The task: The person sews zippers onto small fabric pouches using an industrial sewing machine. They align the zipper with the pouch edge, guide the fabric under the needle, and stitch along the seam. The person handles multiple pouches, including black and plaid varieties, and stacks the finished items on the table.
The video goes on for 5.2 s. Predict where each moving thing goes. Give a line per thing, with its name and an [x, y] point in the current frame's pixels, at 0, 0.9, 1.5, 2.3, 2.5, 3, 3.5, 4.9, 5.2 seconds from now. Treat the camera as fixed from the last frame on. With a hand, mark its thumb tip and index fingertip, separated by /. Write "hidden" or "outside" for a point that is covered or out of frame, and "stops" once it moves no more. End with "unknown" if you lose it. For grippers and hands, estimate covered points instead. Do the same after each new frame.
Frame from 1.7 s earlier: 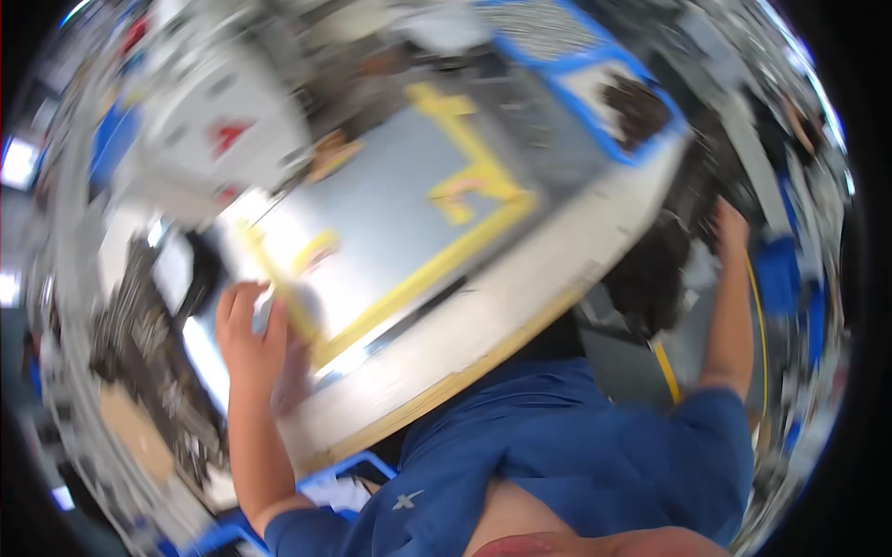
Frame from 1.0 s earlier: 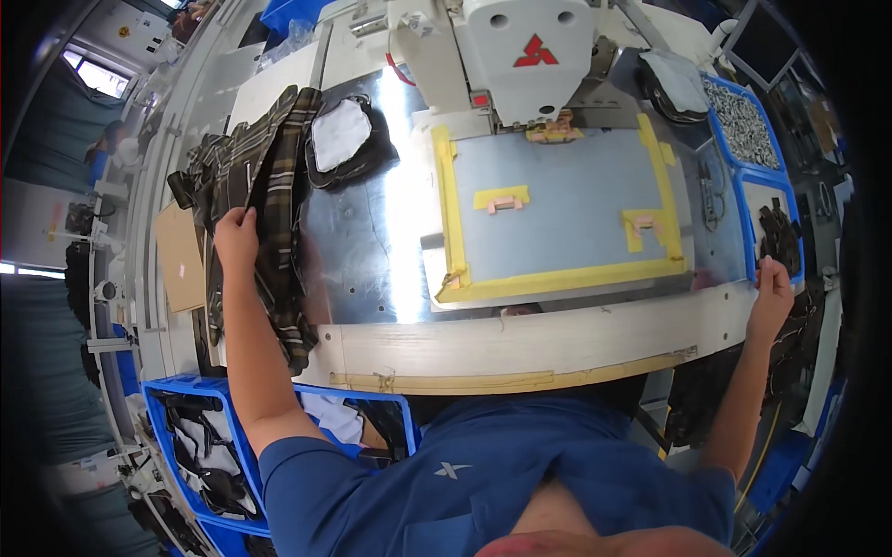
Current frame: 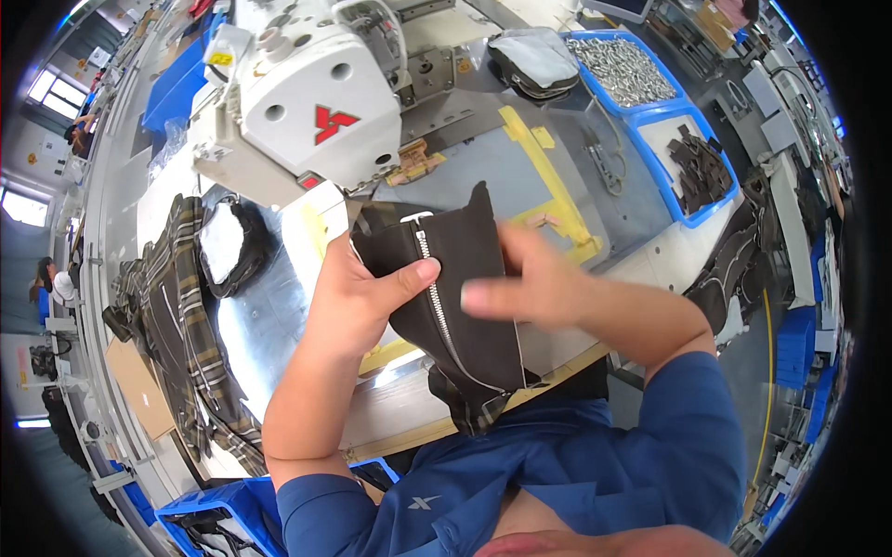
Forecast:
dark zipper panel with plaid ends: [443, 299] [446, 241] [457, 249] [440, 259] [440, 261] [424, 240] [428, 266] [414, 279] [412, 289]
left hand: [434, 263]/[417, 214] [448, 294]/[441, 266] [446, 307]/[431, 278] [417, 319]/[449, 315] [420, 332]/[443, 323] [411, 307]/[422, 310] [413, 331]/[427, 329] [395, 339]/[377, 312] [395, 324]/[407, 304]
right hand: [460, 291]/[434, 239] [456, 250]/[432, 206] [441, 274]/[433, 252] [446, 286]/[426, 251] [448, 291]/[419, 252] [455, 270]/[421, 173] [463, 269]/[455, 250] [473, 311]/[457, 300] [473, 316]/[459, 308]

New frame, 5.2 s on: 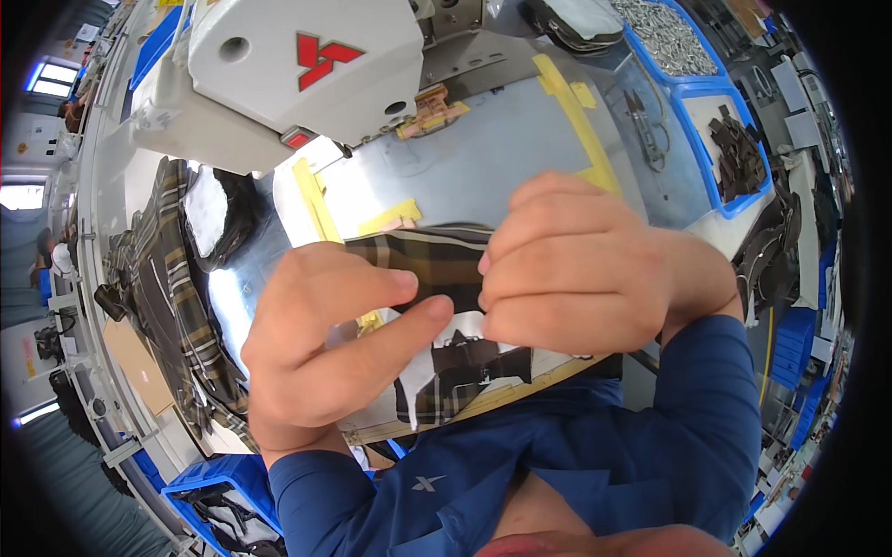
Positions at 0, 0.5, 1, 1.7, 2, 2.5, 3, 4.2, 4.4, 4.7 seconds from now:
dark zipper panel with plaid ends: [449, 327] [462, 308] [456, 310] [491, 253] [487, 254] [489, 246] [495, 257] [492, 256] [499, 256] [502, 260]
small dark fabric tab: hidden hidden hidden hidden hidden hidden hidden [722, 126] [685, 86] [632, 92]
left hand: [410, 325]/[428, 309] [458, 382]/[452, 314] [437, 333]/[448, 328] [456, 220]/[414, 156] [478, 234]/[439, 151] [483, 242]/[445, 153] [475, 242]/[447, 158] [473, 230]/[442, 147] [480, 231]/[451, 155] [486, 244]/[470, 192]
right hand: [510, 324]/[495, 316] [512, 320]/[504, 304] [503, 330]/[485, 316] [453, 142]/[470, 124] [454, 140]/[474, 129] [463, 136]/[485, 134] [465, 199]/[458, 166] [713, 136]/[718, 126] [680, 107]/[683, 83] [485, 154]/[469, 126]

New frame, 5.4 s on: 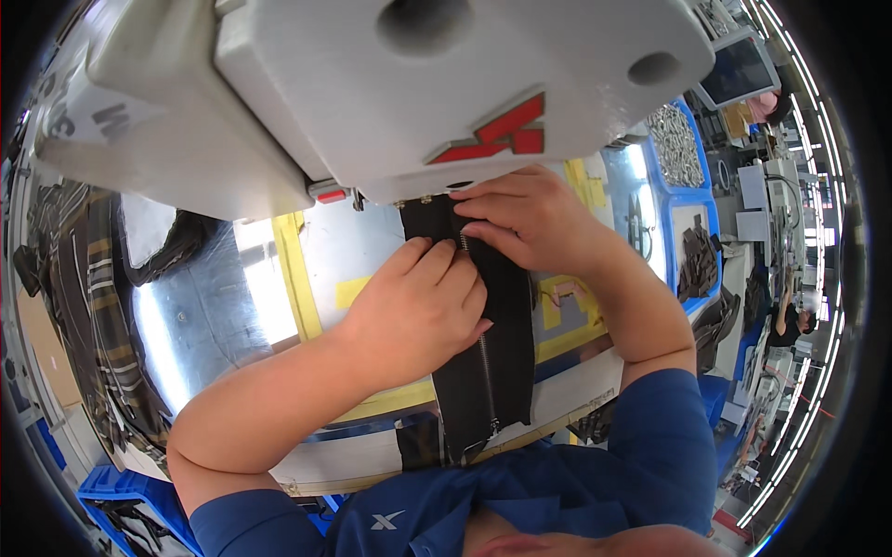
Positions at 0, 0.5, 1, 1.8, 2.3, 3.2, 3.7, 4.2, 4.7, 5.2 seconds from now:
dark zipper panel with plaid ends: [488, 337] [481, 334] [459, 338] [444, 341] [443, 341] [462, 317] [473, 327] [479, 334] stops
small dark fabric tab: [449, 202] [445, 203] [428, 199] [412, 203] [412, 203] hidden hidden [452, 219] [454, 215] hidden
silver metal D-ring: hidden hidden hidden hidden hidden [670, 132] [639, 125] [467, 226] [464, 214] hidden
left hand: [469, 328]/[466, 285] [461, 305]/[448, 228] [444, 300]/[421, 226] [439, 304]/[403, 218] [439, 300]/[405, 218] [447, 289]/[435, 218] [454, 302]/[453, 243] [462, 310]/[455, 232] [463, 315]/[454, 231] [461, 315]/[453, 223]
right hand: [472, 231]/[462, 209] [470, 230]/[460, 211] [463, 242]/[455, 222] [441, 237]/[435, 217] [448, 243]/[430, 217] [656, 132]/[658, 133] [630, 132]/[634, 127] [480, 219]/[471, 211] [473, 213]/[476, 206] [468, 187]/[469, 186]

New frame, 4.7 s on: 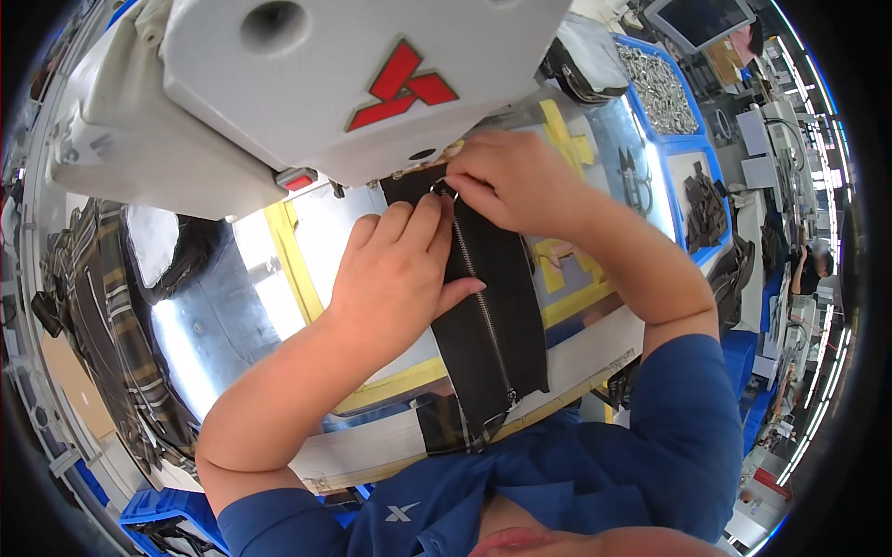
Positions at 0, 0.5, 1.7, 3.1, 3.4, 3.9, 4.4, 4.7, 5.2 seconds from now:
dark zipper panel with plaid ends: [484, 306] [484, 305] [462, 309] [447, 304] [448, 311] stops
silver metal D-ring: [445, 188] hidden hidden [405, 185] stops
left hand: [465, 289]/[442, 207] [462, 289]/[440, 199] [432, 251]/[409, 194] [417, 265]/[394, 195] [426, 267]/[397, 189] [449, 316]/[388, 199] [437, 318]/[383, 195] [437, 302]/[388, 182] [435, 299]/[386, 182]
right hand: [458, 187]/[461, 180] [449, 163]/[452, 163] [433, 189]/[432, 179] [439, 210]/[423, 183] [426, 236]/[420, 178] [425, 286]/[424, 189] [421, 282]/[422, 183] [421, 277]/[419, 176] [421, 276]/[420, 174]

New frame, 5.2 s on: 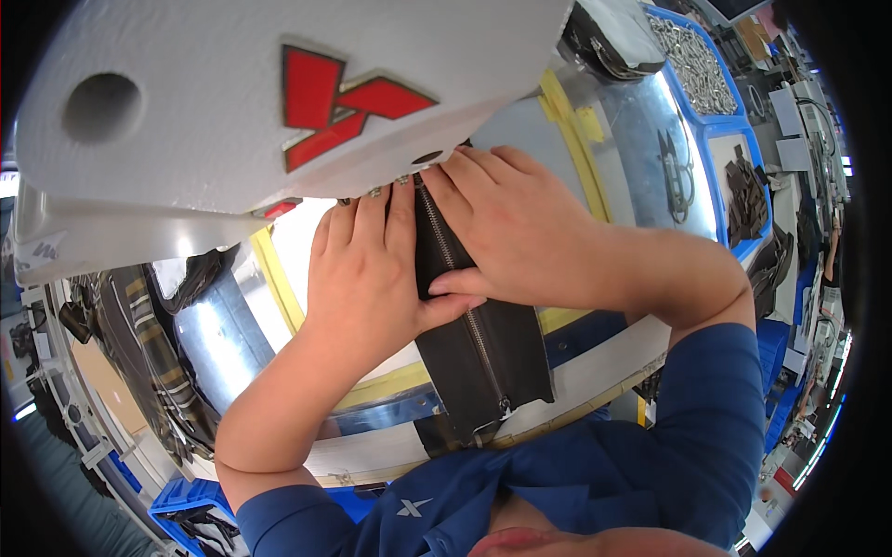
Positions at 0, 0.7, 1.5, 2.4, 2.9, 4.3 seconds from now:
dark zipper panel with plaid ends: [474, 320] [469, 300] [482, 315] stops
small dark pouch with white lining: [180, 278] [157, 255] [460, 373] [463, 332] [455, 308] [465, 352]
left hand: [460, 299]/[401, 178] [263, 247]/[224, 218] [413, 304]/[385, 279] [374, 266]/[367, 258] [373, 255]/[361, 237] [412, 279]/[406, 273]
right hand: [445, 276]/[438, 167] [447, 270]/[441, 160] [461, 311]/[411, 232] [448, 256]/[420, 239] [468, 246]/[468, 225] [448, 268]/[449, 259]

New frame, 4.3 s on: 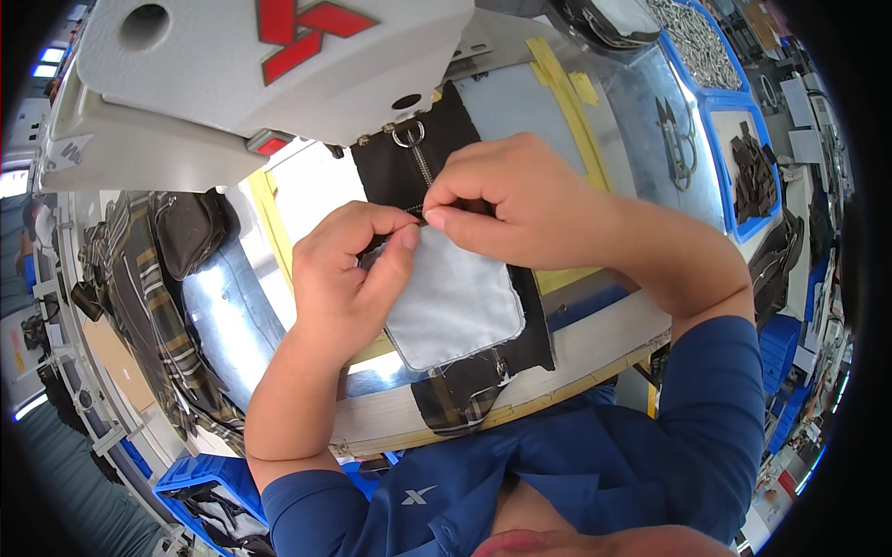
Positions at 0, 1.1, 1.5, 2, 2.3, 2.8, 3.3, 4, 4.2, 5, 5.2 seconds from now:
small dark pouch with white lining: [449, 292] [436, 195] [422, 199] [423, 196] [432, 188] [439, 190] [446, 185] [444, 189] [456, 188] [424, 183] [425, 185]
left hand: [407, 233]/[401, 228] [361, 154]/[350, 135] [365, 147]/[346, 128] [361, 150]/[349, 127] [360, 153]/[355, 127] [363, 159]/[362, 137] [369, 153]/[363, 137] [384, 247]/[337, 209] [468, 267]/[421, 213] [451, 272]/[429, 202] [453, 272]/[435, 198]
right hand: [441, 221]/[442, 214] [421, 118]/[440, 112] [414, 120]/[436, 113] [419, 119]/[438, 114] [425, 111]/[451, 108] [429, 113]/[450, 105] [433, 112]/[457, 109] [432, 109]/[449, 104] [440, 107]/[456, 105] [431, 105]/[429, 103] [439, 108]/[442, 107]

